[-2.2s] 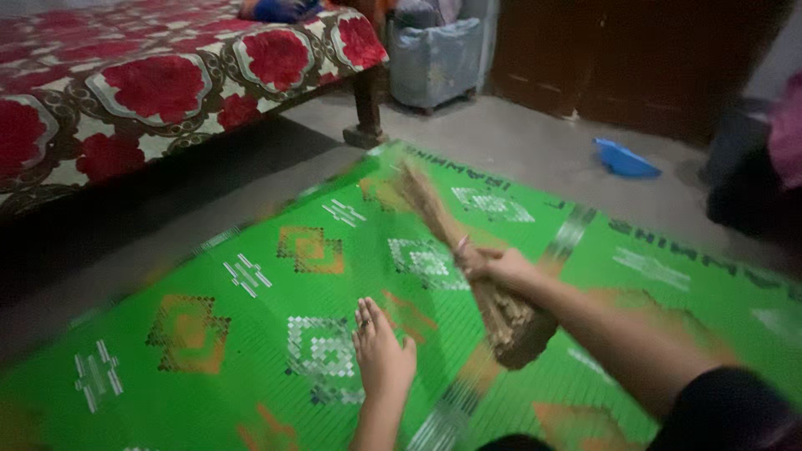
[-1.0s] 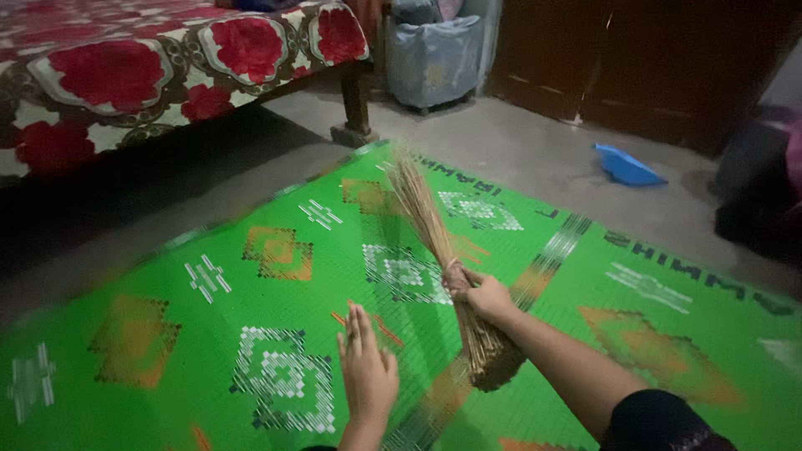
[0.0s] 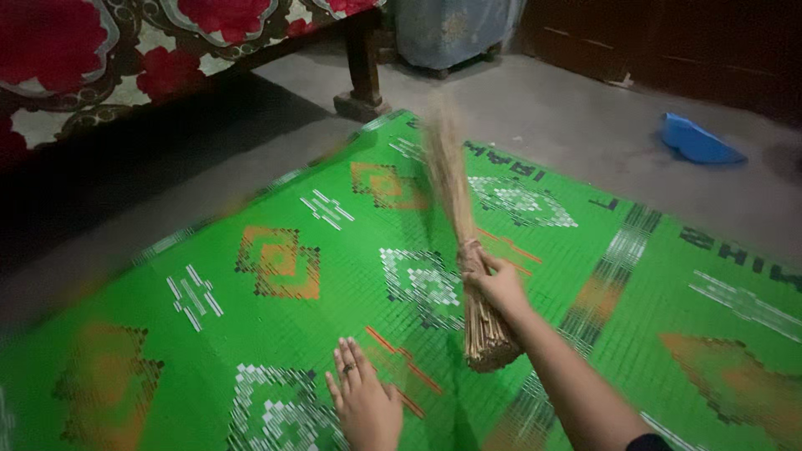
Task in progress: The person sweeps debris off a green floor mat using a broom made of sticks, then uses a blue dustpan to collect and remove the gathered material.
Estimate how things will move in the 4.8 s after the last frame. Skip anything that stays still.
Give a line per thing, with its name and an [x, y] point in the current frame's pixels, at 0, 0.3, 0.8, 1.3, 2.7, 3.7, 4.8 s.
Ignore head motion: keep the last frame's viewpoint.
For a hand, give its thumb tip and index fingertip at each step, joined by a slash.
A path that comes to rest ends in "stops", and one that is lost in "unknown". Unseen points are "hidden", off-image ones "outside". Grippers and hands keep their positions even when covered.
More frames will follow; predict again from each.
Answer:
stick broom: [464, 229] [436, 234] [447, 218] [485, 211] [688, 294] outside outside
left hand: [383, 384]/[347, 338] [387, 388]/[348, 341] [395, 389]/[359, 341] [408, 384]/[366, 341] [427, 382]/[406, 335] [502, 410]/[481, 346] outside/[561, 386]
right hand: [469, 280]/[480, 251] [452, 264]/[452, 249] [451, 255]/[460, 229] [480, 241]/[493, 232] [742, 360]/[713, 329] outside outside

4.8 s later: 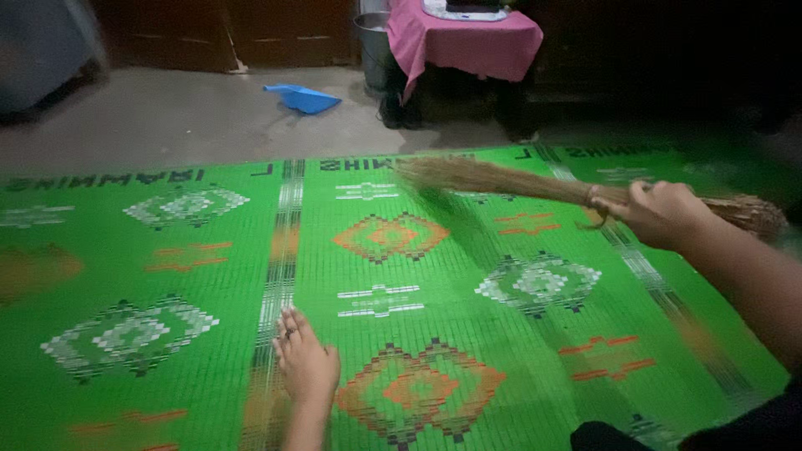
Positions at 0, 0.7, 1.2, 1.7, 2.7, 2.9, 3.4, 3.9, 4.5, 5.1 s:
stick broom: [564, 190] [683, 235] [495, 236] [347, 234] [315, 276] [332, 235] [252, 282] [359, 204] [487, 227] [710, 285]
left hand: [325, 346]/[289, 308] [319, 346]/[284, 308] [316, 346]/[282, 310] [302, 348]/[268, 312] [284, 362]/[234, 337] [249, 376]/[193, 360] [203, 383]/[129, 387] [209, 380]/[152, 358] [273, 342]/[250, 302] [341, 323]/[329, 282]
right hand: [629, 205]/[595, 199] [731, 272]/[716, 252] [536, 273]/[524, 264] [414, 265]/[388, 248] [400, 256]/[374, 258] [393, 244]/[375, 241] [351, 266]/[325, 266] [402, 228]/[379, 212] [565, 255]/[534, 241] [734, 328]/[741, 331]

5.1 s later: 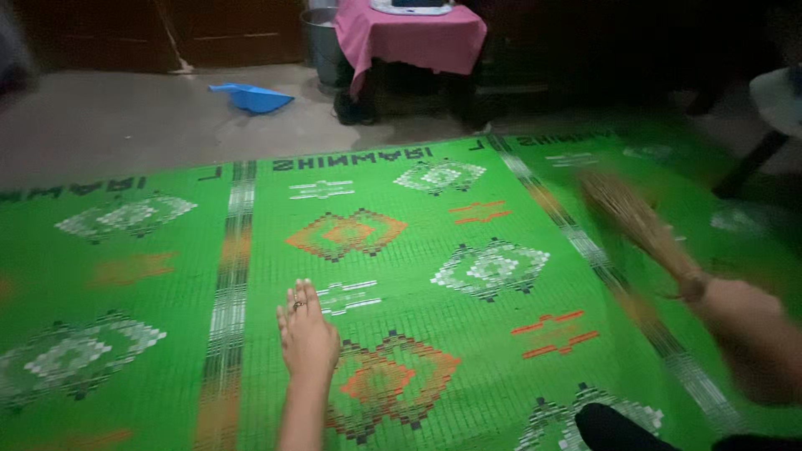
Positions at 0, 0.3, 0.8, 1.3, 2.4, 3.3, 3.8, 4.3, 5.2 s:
stick broom: [670, 257] [556, 265] [506, 232] [385, 219] [294, 199] [205, 209] [277, 229] [367, 192] [567, 202]
left hand: [318, 322]/[302, 281] [330, 324]/[310, 282] [319, 334]/[293, 291] [284, 336]/[252, 297] [225, 381]/[176, 352] [14, 398]/outside [97, 352]/[47, 290] [200, 298]/[184, 238] [312, 281]/[336, 232]
right hand: [693, 296]/[700, 297] [590, 295]/[610, 325] [527, 272]/[542, 271] [453, 263]/[413, 227] [365, 213]/[331, 210] [264, 239]/[229, 224] [347, 230]/[320, 227] [451, 206]/[415, 205] [546, 237]/[547, 216]

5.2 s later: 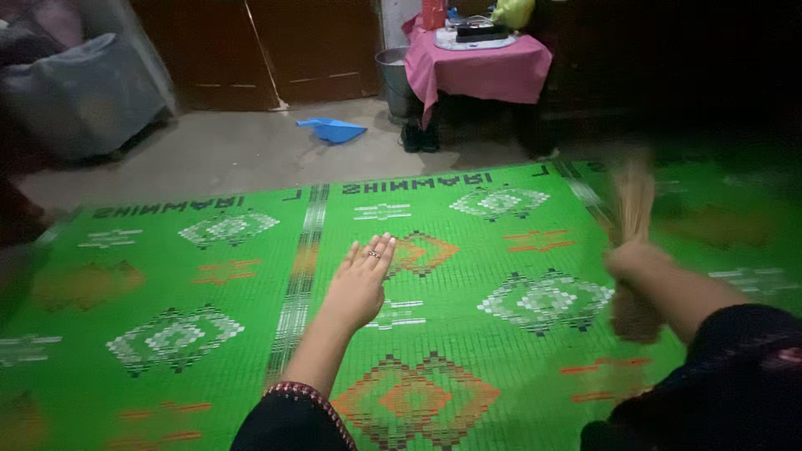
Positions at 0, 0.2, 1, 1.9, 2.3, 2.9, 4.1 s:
stick broom: [633, 232] [577, 252] [399, 212] [350, 197] [365, 179] [348, 168] [291, 185]
left hand: [366, 281]/[391, 239] [367, 281]/[387, 238] [311, 253]/[302, 217] [260, 194]/[245, 156] [265, 187]/[248, 151] [257, 136]/[248, 100] [184, 141]/[163, 122]
right hand: [607, 267]/[609, 245] [550, 295]/[548, 287] [401, 248]/[403, 226] [366, 227]/[364, 209] [403, 199]/[389, 189] [396, 188]/[372, 178] [337, 207]/[318, 194]

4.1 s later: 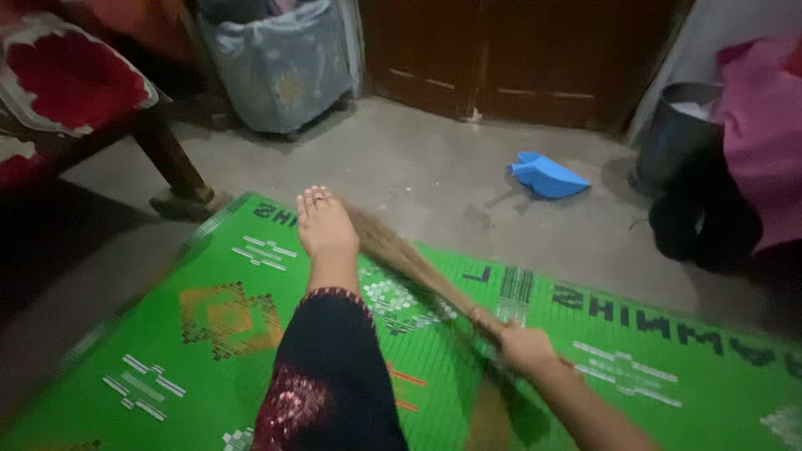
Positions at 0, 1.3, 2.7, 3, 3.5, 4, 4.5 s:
stick broom: [445, 288] [358, 216] [382, 226] [357, 203] [370, 197] [402, 189] [398, 227]
left hand: [336, 215]/[319, 183] [408, 185]/[377, 157] [339, 239]/[324, 211] [337, 248]/[314, 224] [296, 253]/[278, 245] [315, 248]/[294, 228] [316, 257]/[293, 244]
right hand: [501, 348]/[477, 315] [417, 220]/[400, 202] [383, 269]/[396, 247] [366, 222]/[370, 212] [370, 227]/[378, 215] [385, 204]/[392, 194] [415, 260]/[416, 238]

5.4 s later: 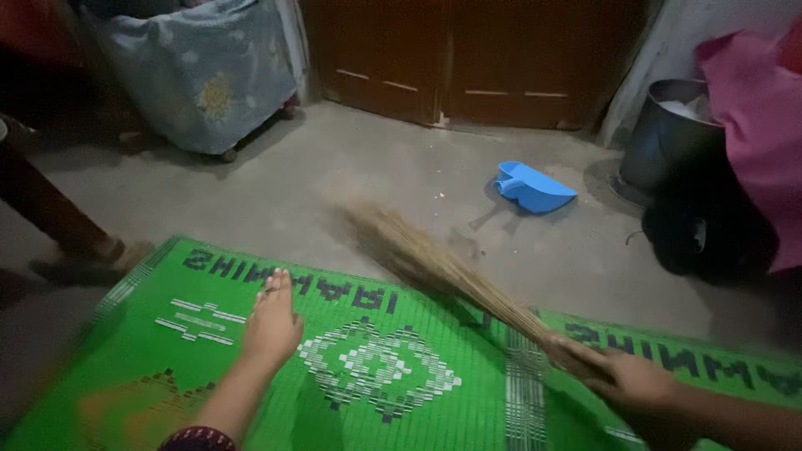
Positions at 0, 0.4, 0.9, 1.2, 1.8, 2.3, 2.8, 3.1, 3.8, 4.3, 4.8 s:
stick broom: [495, 301] [527, 257] [535, 291] [579, 279] [500, 250] [505, 236] [492, 252] [508, 251] [449, 241] [403, 255] [403, 277]
green patterned floor mat: [395, 382] [395, 382] [395, 382] [395, 382] [395, 382] [395, 382] [395, 382] [395, 382] [381, 376] [391, 398] [441, 409]
left hand: [294, 315]/[280, 269] [291, 311]/[279, 269] [295, 302]/[295, 260] [301, 306]/[300, 264] [380, 295]/[379, 275] [367, 316]/[372, 278] [372, 303]/[374, 281] [369, 307]/[373, 279] [364, 276]/[366, 274] [352, 353]/[356, 350] outside
right hand: [582, 381]/[561, 341] [585, 302]/[593, 296] [669, 358]/[644, 330] [685, 342]/[658, 317] [603, 331]/[619, 316] [616, 331]/[633, 309] [623, 340]/[634, 315] [641, 340]/[658, 314] [568, 326]/[577, 304] [538, 303]/[539, 279] [544, 315]/[541, 282]

